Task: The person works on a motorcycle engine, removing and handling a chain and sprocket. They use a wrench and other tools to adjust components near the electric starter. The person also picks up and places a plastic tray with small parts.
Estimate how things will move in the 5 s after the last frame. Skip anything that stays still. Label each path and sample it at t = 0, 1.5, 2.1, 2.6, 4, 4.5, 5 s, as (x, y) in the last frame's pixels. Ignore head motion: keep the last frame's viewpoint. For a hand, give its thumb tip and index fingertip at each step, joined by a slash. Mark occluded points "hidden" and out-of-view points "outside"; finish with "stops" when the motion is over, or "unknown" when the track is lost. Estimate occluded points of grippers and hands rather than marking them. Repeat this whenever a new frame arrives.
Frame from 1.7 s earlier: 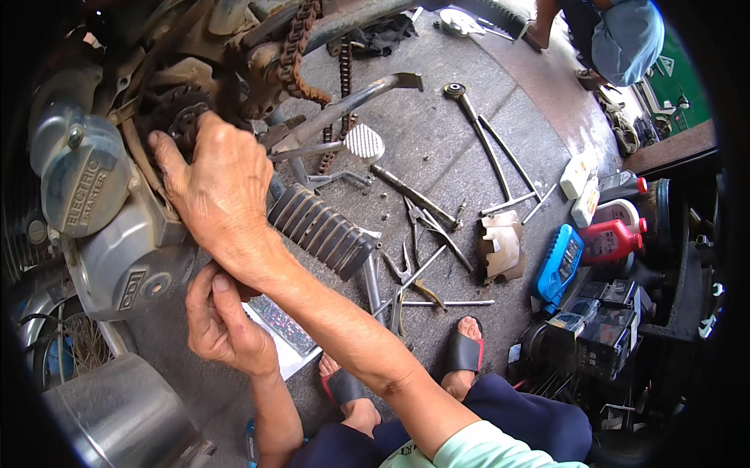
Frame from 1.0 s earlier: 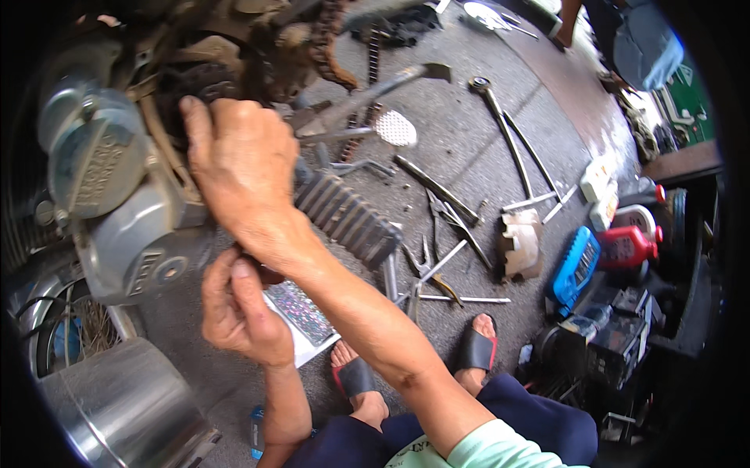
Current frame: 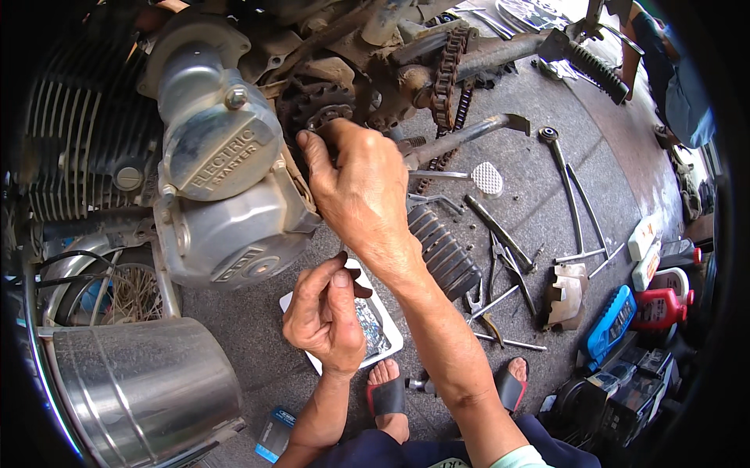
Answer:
thin steel rod: (492, 303) (492, 303) (492, 303) (492, 303) (487, 307) (474, 315) (469, 300)
left hand: (341, 276)/(339, 257) (342, 273)/(341, 256) (343, 274)/(341, 255) (338, 275)/(338, 256) (464, 313)/(459, 312) (436, 322)/(435, 325) (428, 313)/(425, 307)
right hand: (309, 141)/(330, 157) (310, 131)/(328, 149) (308, 133)/(326, 150) (307, 127)/(323, 153) (546, 316)/(554, 322) (510, 348)/(511, 340) (509, 359)/(509, 354)

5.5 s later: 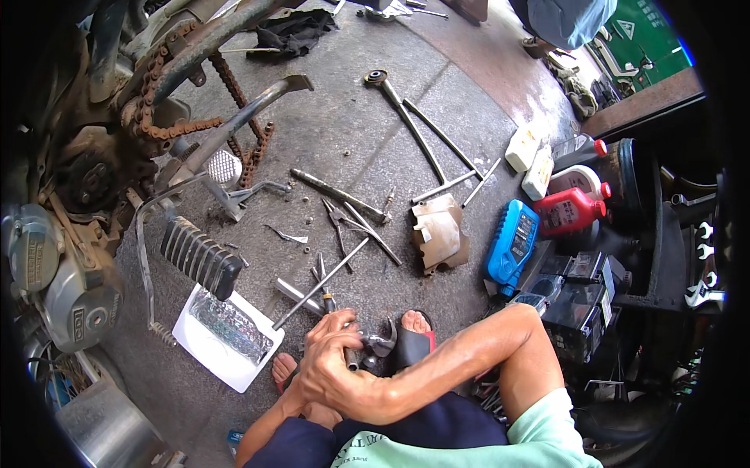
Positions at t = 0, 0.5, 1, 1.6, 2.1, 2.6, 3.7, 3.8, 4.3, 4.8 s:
T-handle socket wrench: (446, 140) (443, 135) (436, 135) (494, 117) (228, 226) (197, 245) (195, 270) (198, 268) (188, 278) (186, 273)
steel tire lever: (350, 351) (400, 253) (381, 236) (340, 255) (345, 267) stops
left hand: (355, 330)/(352, 317) (389, 271)/(378, 271) (371, 261)/(361, 261) (362, 300)/(359, 284) (136, 257)/(141, 211) (137, 243)/(128, 204) (198, 307)/(215, 287) (219, 313)/(238, 301) (203, 321)/(213, 307) (227, 324)/(236, 309)
right hand: (342, 351)/(329, 333) (474, 160)/(475, 154) (465, 169)/(470, 165) (504, 167)/(510, 170) (351, 338)/(321, 294) (273, 335)/(237, 294) (317, 393)/(301, 382) (325, 378)/(328, 379) (324, 398)/(337, 413) (312, 383)/(293, 370)

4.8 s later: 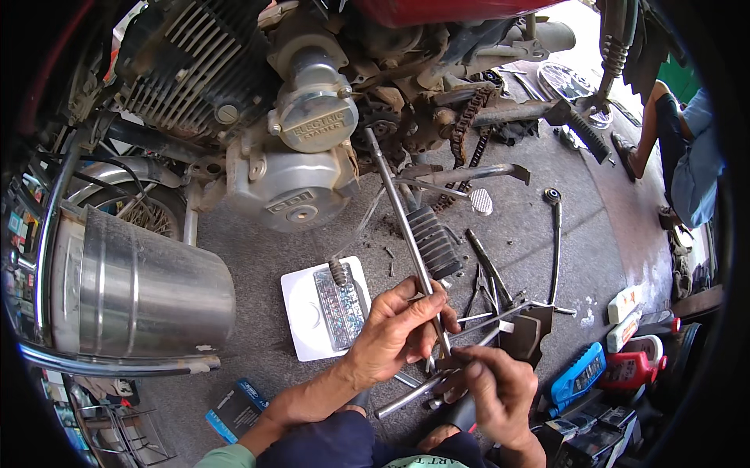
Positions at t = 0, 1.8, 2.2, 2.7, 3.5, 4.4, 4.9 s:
T-handle socket wrench: (411, 246) (422, 250) (429, 248) (422, 248) (414, 251) (417, 251) (403, 248)
left hand: (435, 296)/(445, 291) (447, 281)/(453, 282) (450, 280)/(455, 284) (437, 271)/(446, 269) (433, 287)/(446, 294) (431, 271)/(442, 281) (421, 281)/(433, 292)
right hand: (470, 366)/(462, 351) (456, 386)/(477, 378) (479, 413)/(486, 400) (469, 412)/(476, 390) (454, 387)/(481, 366) (457, 398)/(480, 367) (418, 361)/(433, 318)

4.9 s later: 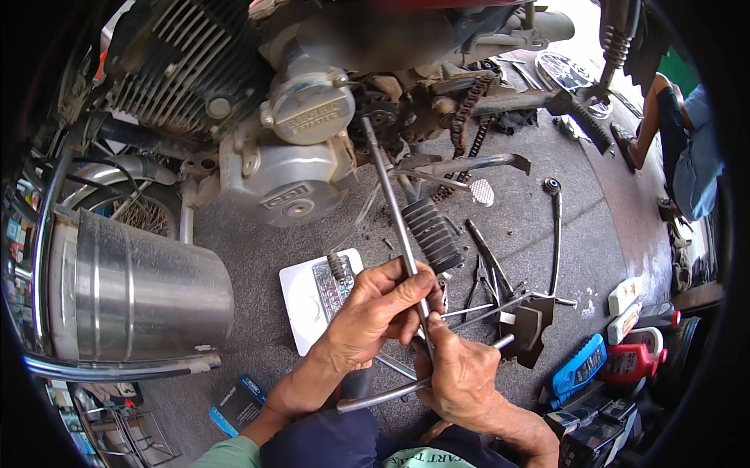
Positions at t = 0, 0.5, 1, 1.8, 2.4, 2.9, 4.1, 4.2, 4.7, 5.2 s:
T-handle socket wrench: (403, 240) (435, 256) (442, 229) (451, 228) (456, 231) (455, 230) (462, 228) (459, 230) (448, 225) (443, 220)
left hand: (422, 273)/(435, 283) (430, 220)/(438, 221) (437, 203)/(443, 201) (469, 261)/(472, 253) (486, 273)/(488, 271) (498, 288)/(499, 287) (495, 260)/(496, 267) (495, 264)/(495, 269) (503, 437)/(516, 291) (603, 322)/(562, 339)
right hand: (420, 354)/(434, 310) (454, 356)/(466, 322) (469, 325)/(476, 290) (477, 334)/(498, 282) (516, 375)/(520, 363) (499, 343)/(482, 367) (507, 355)/(523, 328) (506, 352)/(515, 329) (468, 316)/(485, 278) (473, 301)/(473, 281)

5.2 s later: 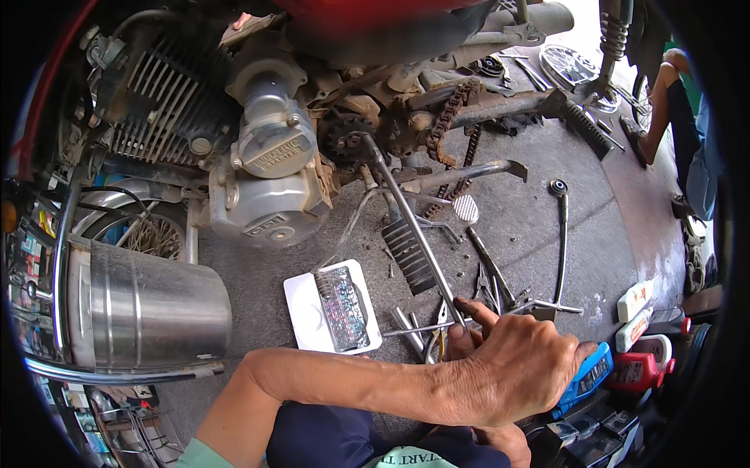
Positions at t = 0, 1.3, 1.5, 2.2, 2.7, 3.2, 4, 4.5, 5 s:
T-handle socket wrench: (422, 240) (389, 251) (389, 249) (388, 250) (388, 248) (426, 249) stops
left hand: (587, 354)/(542, 367) (387, 245)/(365, 199) (384, 247)/(365, 202) (421, 433)/(464, 401) (453, 413)/(480, 388) (447, 390)/(467, 291) (459, 431)/(487, 346) (481, 423)/(495, 352) (500, 389)/(503, 345)
right hand: (452, 322)/(457, 299) (431, 345)/(424, 315) (431, 342)/(422, 314) (405, 373)/(412, 357) (417, 367)/(424, 337) (451, 344)/(459, 307) (455, 338)/(453, 319) (450, 351)/(450, 350) (429, 346)/(436, 340)

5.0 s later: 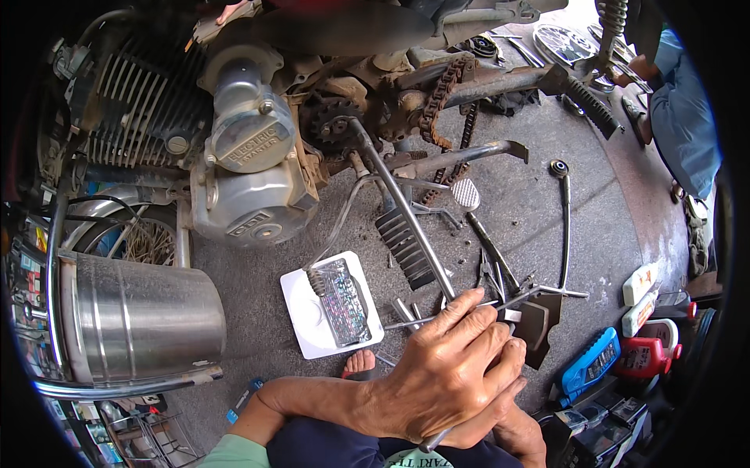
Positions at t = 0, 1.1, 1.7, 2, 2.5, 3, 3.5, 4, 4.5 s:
T-handle socket wrench: (422, 238) (430, 244) (434, 241) (431, 246) (448, 225) (393, 267) (383, 255) (355, 264) (368, 258)
left hand: (510, 391)/(512, 344) (541, 403)/(508, 405) (543, 401)/(507, 407) (539, 402)/(506, 409) (522, 438)/(538, 325) (376, 414)/(370, 227) (374, 399)/(366, 223) (375, 328)/(326, 281) (366, 438)/(417, 419)
right hand: (433, 342)/(440, 335) (481, 301)/(485, 334) (476, 313)/(488, 325) (472, 312)/(484, 326) (484, 332)/(493, 303) (439, 350)/(432, 327) (428, 341)/(423, 321) (387, 367)/(378, 330) (376, 376)/(369, 333)

